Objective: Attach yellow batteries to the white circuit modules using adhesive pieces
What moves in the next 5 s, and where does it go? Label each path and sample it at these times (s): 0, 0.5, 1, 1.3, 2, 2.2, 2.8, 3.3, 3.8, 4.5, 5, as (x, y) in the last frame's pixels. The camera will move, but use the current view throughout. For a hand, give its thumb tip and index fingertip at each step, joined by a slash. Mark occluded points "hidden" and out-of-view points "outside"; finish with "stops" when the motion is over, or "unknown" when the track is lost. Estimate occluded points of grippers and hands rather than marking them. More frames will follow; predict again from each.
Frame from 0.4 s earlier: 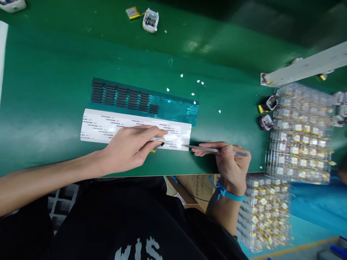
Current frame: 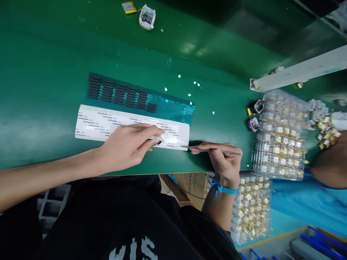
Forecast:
white circuit module with yellow battery: (156, 141) (156, 140) (163, 149) (154, 129) (152, 119) (152, 120) (147, 108) (145, 113) (146, 97) (130, 88) (133, 95)
metal tweezers: (210, 151) (207, 146) (228, 146) (236, 107) (200, 103) (200, 105) (238, 85) (183, 103) (197, 110) (172, 140) (165, 146)
small white adhesive piece: hidden hidden (195, 143) (171, 125) (150, 119) (149, 119) hidden hidden hidden hidden hidden
small black adhesive strip: hidden hidden hidden hidden hidden hidden hidden (160, 102) (171, 78) (139, 102) hidden
left hand: (154, 139)/(161, 136) (156, 139)/(161, 137) (160, 145)/(166, 144) (161, 136)/(167, 126) (159, 132)/(163, 108) (160, 130)/(162, 107) (152, 108)/(150, 101) (146, 109)/(151, 110) (144, 98)/(147, 99) (138, 91)/(120, 97) (140, 99)/(121, 103)
right hand: (210, 148)/(197, 147) (203, 141)/(193, 143) (228, 144)/(218, 139) (228, 100)/(203, 112) (185, 98)/(173, 113) (183, 99)/(172, 112) (211, 81)/(192, 87) (169, 106)/(161, 108) (178, 101)/(174, 96) (159, 133)/(148, 137) (157, 134)/(144, 132)

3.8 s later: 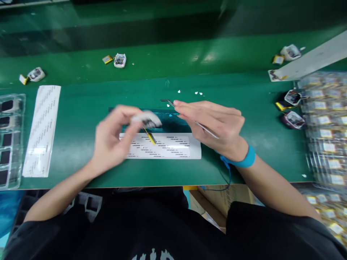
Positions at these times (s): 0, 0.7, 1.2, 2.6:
white circuit module with yellow battery: (146, 119) (135, 115) (138, 119) (142, 116)
metal tweezers: (194, 121) (172, 151) (169, 157) (185, 146)
small black adhesive strip: (165, 100) (141, 124) hidden hidden
left hand: (145, 120)/(147, 120) (141, 115)/(129, 122) (143, 121)/(130, 126) (145, 116)/(141, 118)
right hand: (177, 116)/(170, 114) (162, 146)/(150, 151) (161, 147)/(149, 146) (170, 138)/(154, 136)

